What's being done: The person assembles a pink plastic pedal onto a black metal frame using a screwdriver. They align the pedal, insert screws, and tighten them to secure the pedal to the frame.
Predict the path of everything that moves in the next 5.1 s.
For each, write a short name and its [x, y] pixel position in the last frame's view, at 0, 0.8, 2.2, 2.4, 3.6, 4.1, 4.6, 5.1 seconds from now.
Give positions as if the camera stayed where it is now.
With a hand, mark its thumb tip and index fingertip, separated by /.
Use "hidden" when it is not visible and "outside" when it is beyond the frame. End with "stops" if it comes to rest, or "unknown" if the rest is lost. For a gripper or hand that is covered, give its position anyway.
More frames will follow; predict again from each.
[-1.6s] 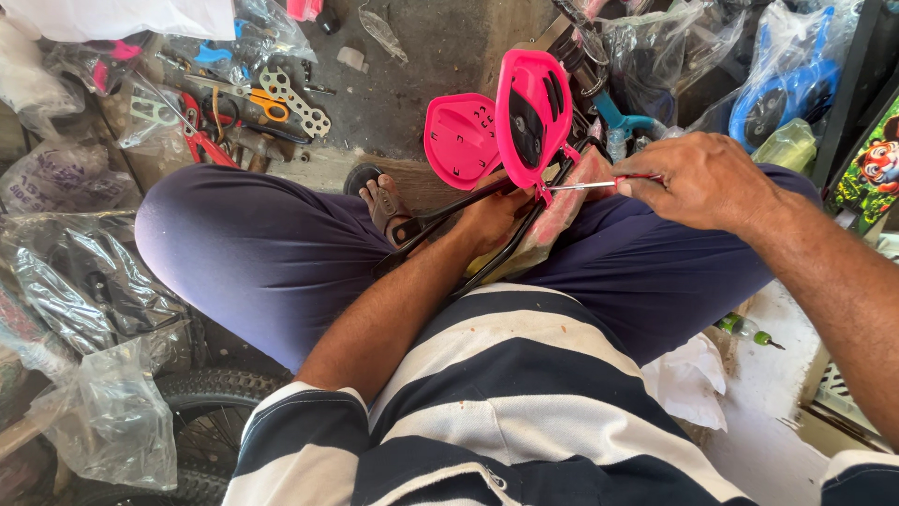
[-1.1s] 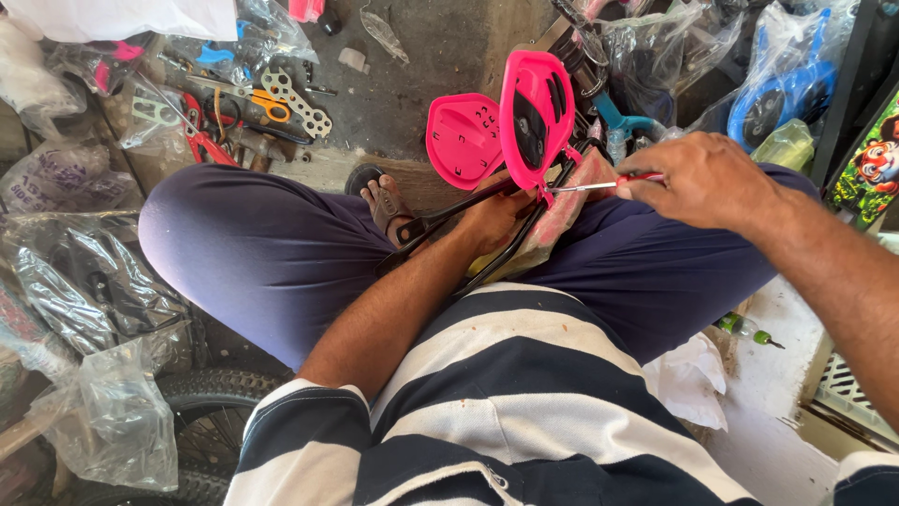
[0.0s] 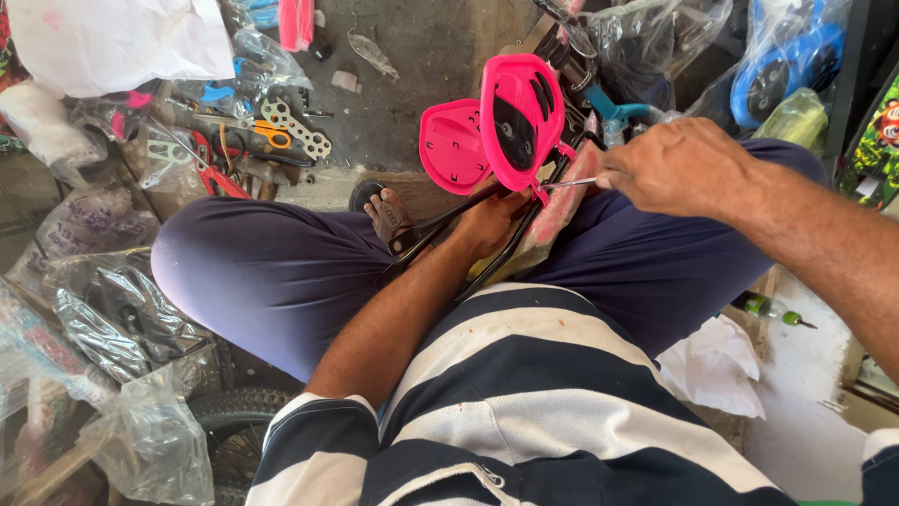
red-handled screwdriver: [596, 180] [604, 180] [578, 186] [565, 188] [562, 207] [558, 218] [556, 211] [554, 223]
pink plastic pedal with black insert: [523, 121] [522, 123] [540, 90] [541, 91] [544, 100] [550, 109] [546, 111] [540, 111]
black metal frame with pink fittings: [494, 202] [496, 207] [489, 155] [486, 156] [484, 161] [485, 165] [482, 171] [477, 169]
left hand: [526, 190]/[529, 184] [532, 205]/[536, 198] [521, 183]/[504, 170] [518, 177]/[504, 170] [509, 181]/[497, 176] stops
right hand: [612, 187]/[627, 176] [618, 191]/[604, 169] [587, 201]/[579, 175] [577, 210]/[570, 186] [572, 217]/[572, 186] [563, 222]/[553, 224] [568, 227]/[560, 205] [556, 234]/[561, 204]

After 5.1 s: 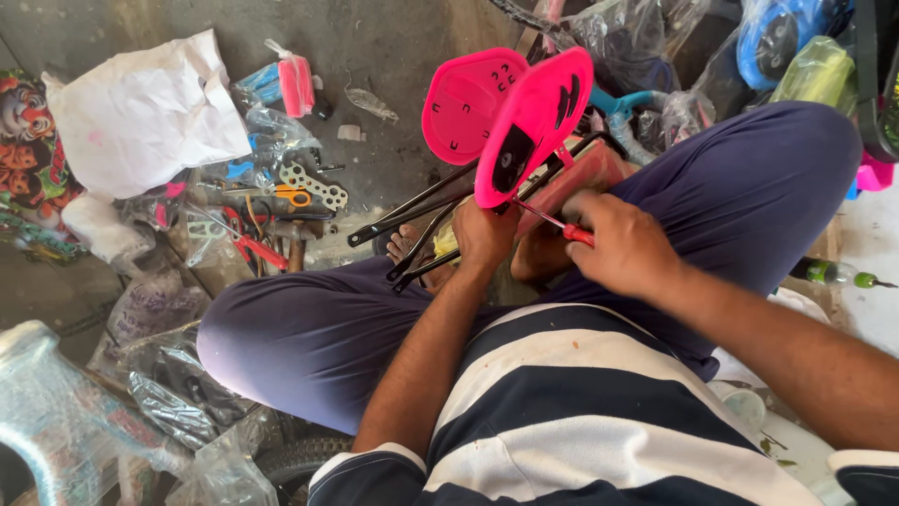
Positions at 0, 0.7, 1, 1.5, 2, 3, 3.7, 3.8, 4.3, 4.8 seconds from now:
red-handled screwdriver: [567, 229] [565, 218] [564, 214] [564, 216] [567, 215] [537, 122] [511, 110] [510, 110] [505, 128] [509, 137]
black metal frame with pink fittings: [486, 190] [484, 186] [487, 185] [483, 187] [486, 183] [489, 185] [501, 191] stops
left hand: [515, 198]/[503, 196] [516, 197]/[505, 193] [517, 197]/[505, 195] [515, 197]/[502, 194] [517, 194]/[505, 194] [520, 201]/[520, 188] [522, 199]/[527, 203] [525, 199]/[532, 202] [527, 202]/[531, 186] [529, 209]/[532, 199]
right hand: [571, 240]/[571, 210] [577, 231]/[572, 215] [574, 222]/[570, 204] [573, 216]/[559, 194] [569, 232]/[565, 227] [536, 153]/[520, 97] [520, 152]/[506, 108] [520, 153]/[506, 109] [524, 164]/[505, 121] [526, 158]/[506, 120]

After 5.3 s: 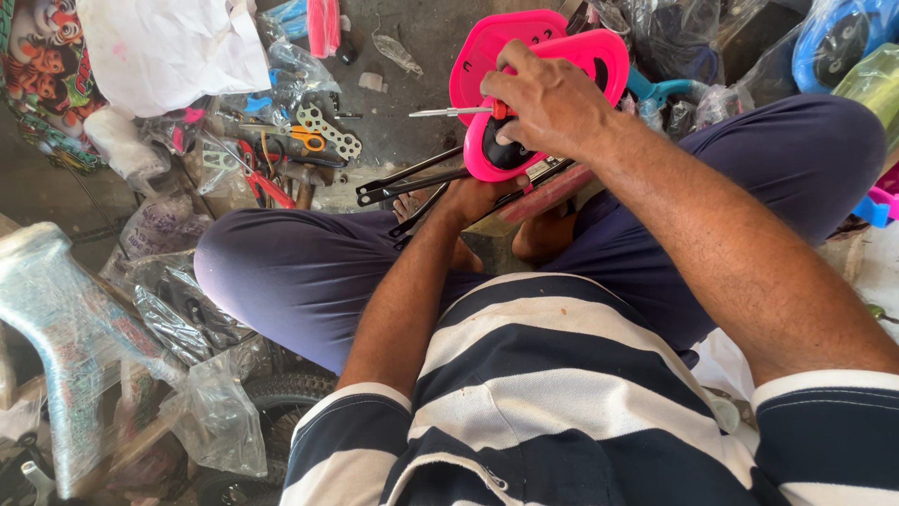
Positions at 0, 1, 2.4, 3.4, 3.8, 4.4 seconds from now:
red-handled screwdriver: [490, 110] [491, 109] [560, 222] [558, 203] [563, 209] [562, 210]
right hand: [507, 133]/[488, 88] [501, 134]/[478, 76] [556, 231]/[553, 222] [573, 228]/[568, 201] [581, 232]/[566, 211] [577, 233]/[562, 211]

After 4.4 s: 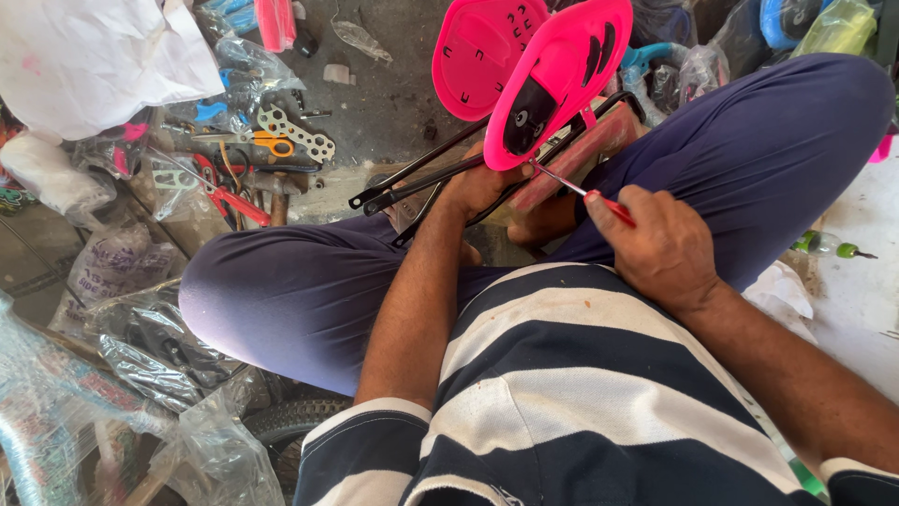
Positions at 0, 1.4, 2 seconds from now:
right hand: [608, 219]/[592, 198] [593, 204]/[592, 190] [598, 220]/[598, 194]

